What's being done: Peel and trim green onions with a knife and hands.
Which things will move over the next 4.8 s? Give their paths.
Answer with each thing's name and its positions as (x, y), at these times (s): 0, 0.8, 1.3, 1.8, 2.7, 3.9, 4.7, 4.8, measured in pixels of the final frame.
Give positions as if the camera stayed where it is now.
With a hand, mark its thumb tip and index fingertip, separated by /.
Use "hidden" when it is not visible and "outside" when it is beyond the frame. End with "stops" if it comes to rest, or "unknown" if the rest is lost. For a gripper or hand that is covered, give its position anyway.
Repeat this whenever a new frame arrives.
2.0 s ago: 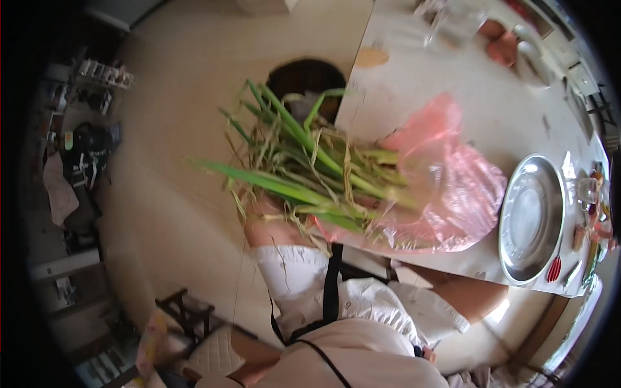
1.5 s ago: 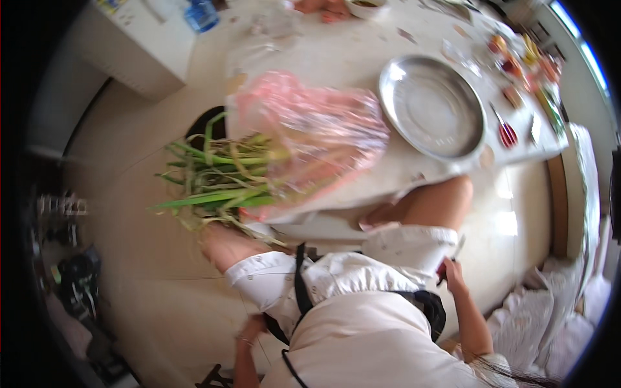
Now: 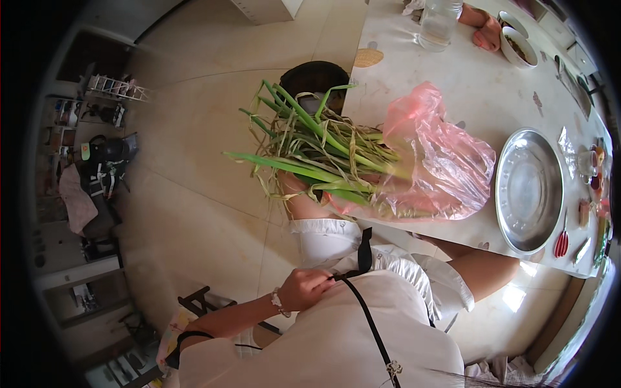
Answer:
small black-handled knife: hidden (460, 326) (511, 263) (511, 198) (485, 206) (493, 199) (483, 204) (483, 205)
pink plastic bag: (437, 170) (437, 170) (437, 170) (435, 157) (445, 173) (458, 159) (455, 178) (456, 181)
round steel basin: (530, 191) (530, 191) (528, 189) (508, 137) stops
left hand: (334, 284)/(329, 283) (348, 283)/(353, 273) (377, 214)/(379, 195) (440, 235)/(454, 206) (372, 226)/(381, 203) (333, 175)/(333, 173) (334, 182)/(337, 174) (334, 184)/(336, 175)
right hand: (435, 330)/(432, 337) (458, 316)/(452, 320) (523, 242)/(507, 240) (503, 191)/(491, 200) (477, 199)/(498, 188) (489, 189)/(505, 180) (476, 201)/(498, 187) (476, 200)/(496, 187)

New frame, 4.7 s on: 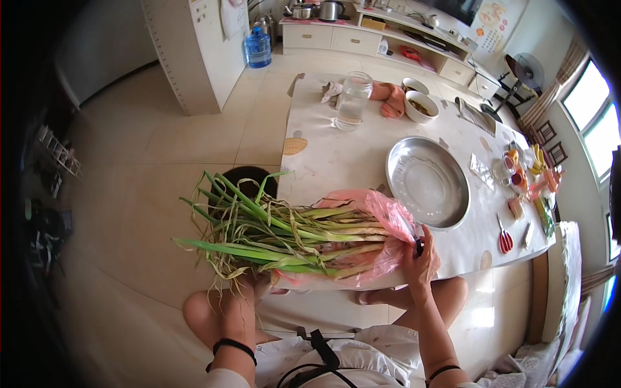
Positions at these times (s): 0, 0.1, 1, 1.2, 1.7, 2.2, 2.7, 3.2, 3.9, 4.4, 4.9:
small black-handled knife: (418, 245) (418, 246) (382, 286) (316, 322) (414, 235) (400, 279) (338, 272) (364, 291) (326, 270) (326, 265) (348, 303)
pink plastic bag: (386, 233) (387, 235) (384, 231) (381, 245) (386, 236) (392, 239) stops
dried onion leaf: hidden hidden hidden hidden hidden hidden hidden hidden (314, 266) (305, 254) (184, 138)
left hand: (277, 264)/(277, 257) (277, 267)/(276, 259) (370, 296)/(377, 280) (374, 308)/(374, 283) (330, 281)/(334, 260) (331, 295)/(333, 284) (317, 291)/(316, 280) (320, 272)/(317, 271) (323, 281)/(321, 281) (328, 287)/(327, 286) (132, 176)/(134, 173)
right hand: (411, 245)/(426, 226) (410, 245)/(425, 227) (388, 280)/(401, 258) (341, 303)/(333, 276) (411, 239)/(416, 219) (391, 282)/(390, 260) (337, 279)/(340, 267) (356, 305)/(360, 296) (328, 287)/(332, 287) (328, 282)/(333, 280) (350, 314)/(350, 319)

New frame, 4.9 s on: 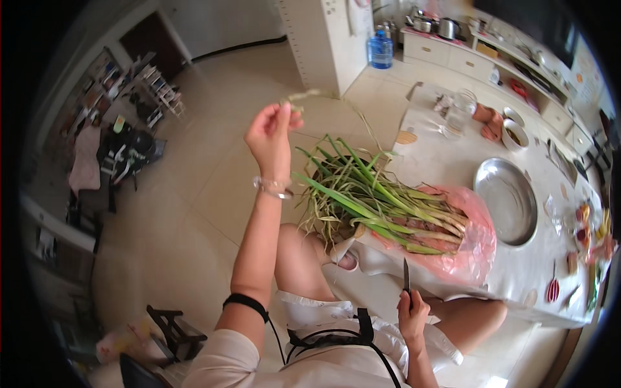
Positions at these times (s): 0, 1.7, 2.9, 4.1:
small black-handled knife: (408, 283) (398, 285) (427, 277) (472, 272)
black trash bin: (349, 175) (321, 186) (319, 198) (319, 198)
left hand: (286, 108)/(287, 108) (300, 200)/(300, 201) (397, 242)/(402, 237) (413, 254)/(419, 246)
right hand: (404, 293)/(402, 299) (398, 295)/(395, 303) (422, 287)/(415, 295) (465, 274)/(482, 271)

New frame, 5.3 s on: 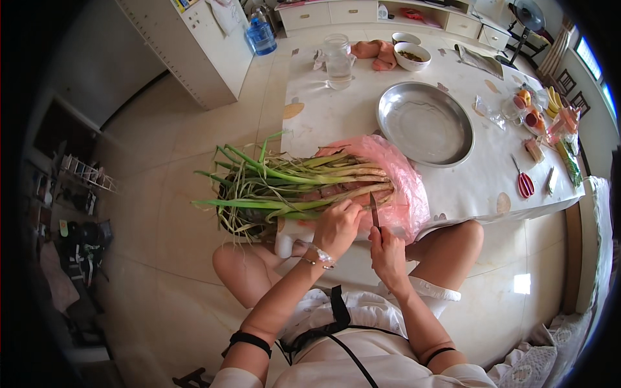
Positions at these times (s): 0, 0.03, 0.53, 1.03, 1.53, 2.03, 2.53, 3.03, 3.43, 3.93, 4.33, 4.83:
small black-handled knife: (376, 216) (375, 216) (375, 218) (362, 216) (353, 217) (352, 204) (355, 205) (358, 209) (358, 211) (371, 219) stops
dried onion leaf: hidden hidden hidden hidden (336, 196) (328, 213) (273, 186) (177, 188) (155, 184) (132, 190) (142, 202) (157, 203)
left hand: (362, 216)/(360, 207) (363, 215)/(361, 207) (317, 205)/(318, 207) (309, 211)/(306, 206) (336, 201)/(336, 197) (342, 204)/(344, 206) (268, 171)/(272, 166) (133, 184)/(135, 180) (114, 168)/(117, 164) (75, 187)/(77, 185) (96, 199)/(97, 199) (126, 196)/(127, 195)
right hand: (373, 229)/(374, 240) (372, 229)/(374, 240) (372, 228)/(374, 238) (362, 230)/(366, 238) (352, 230)/(356, 242) (351, 212)/(350, 229) (355, 212)/(352, 230) (356, 210)/(352, 228) (359, 214)/(358, 231) (372, 227)/(370, 239) stops

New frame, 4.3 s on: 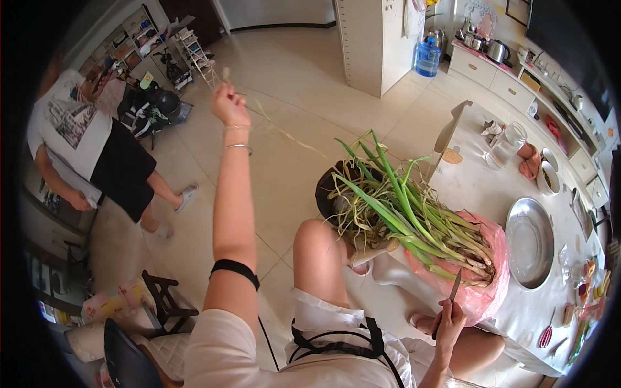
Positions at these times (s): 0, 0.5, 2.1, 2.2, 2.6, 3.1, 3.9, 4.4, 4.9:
small black-handled knife: (454, 293) (457, 293) (446, 302) (445, 302) (439, 299) (400, 274) (397, 249) (392, 242) (389, 228)
dried onion leaf: (272, 123) (284, 136) hidden hidden hidden hidden hidden hidden hidden
green onion leaf piece: hidden hidden hidden hidden (363, 195) (362, 195) (336, 217) (339, 217) (375, 202)
left hand: (224, 82)/(225, 82) (257, 104)/(259, 105) (387, 266)/(381, 272) (389, 268)/(384, 269) (375, 239)/(373, 226) (365, 190)/(361, 176) (380, 224)/(372, 217) (387, 222)/(385, 218) (373, 204)/(372, 199)
right hand: (449, 299)/(439, 307) (452, 300)/(442, 307) (439, 310)/(433, 317) (438, 310)/(432, 316) (431, 307)/(425, 314) (395, 285)/(395, 292) (393, 257)/(386, 273) (386, 249)/(383, 262) (386, 234)/(383, 247)

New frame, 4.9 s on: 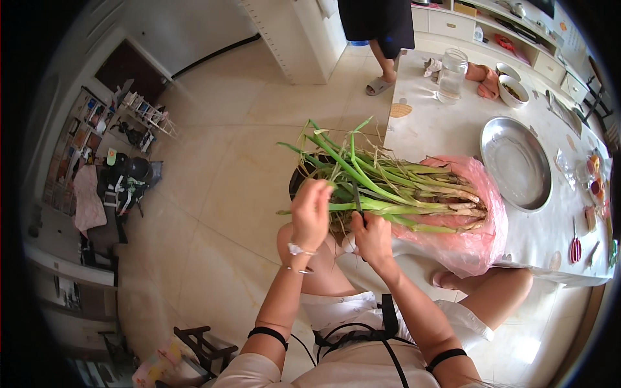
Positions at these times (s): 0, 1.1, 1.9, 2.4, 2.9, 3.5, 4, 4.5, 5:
small black-handled knife: (358, 206) (336, 222) (344, 231) (392, 257) (405, 266) (406, 266) (407, 267) (417, 267) (428, 248)
green onion leaf piece: (328, 186) (305, 211) (238, 200) (239, 191) (263, 179) (284, 170) hidden hidden hidden
left hand: (324, 189)/(321, 185) (315, 209)/(313, 204) (235, 195)/(244, 203) (237, 185)/(242, 191) (267, 175)/(272, 180) (289, 167)/(288, 170) (281, 168)/(276, 163) (376, 222)/(374, 214) (404, 204)/(410, 197)
right hand: (357, 212)/(361, 225) (335, 235)/(344, 246) (342, 241)/(348, 249) (390, 269)/(392, 277) (402, 276)/(402, 285) (402, 276)/(404, 283) (403, 279)/(405, 283) (412, 277)/(414, 282) (422, 261)/(420, 270)

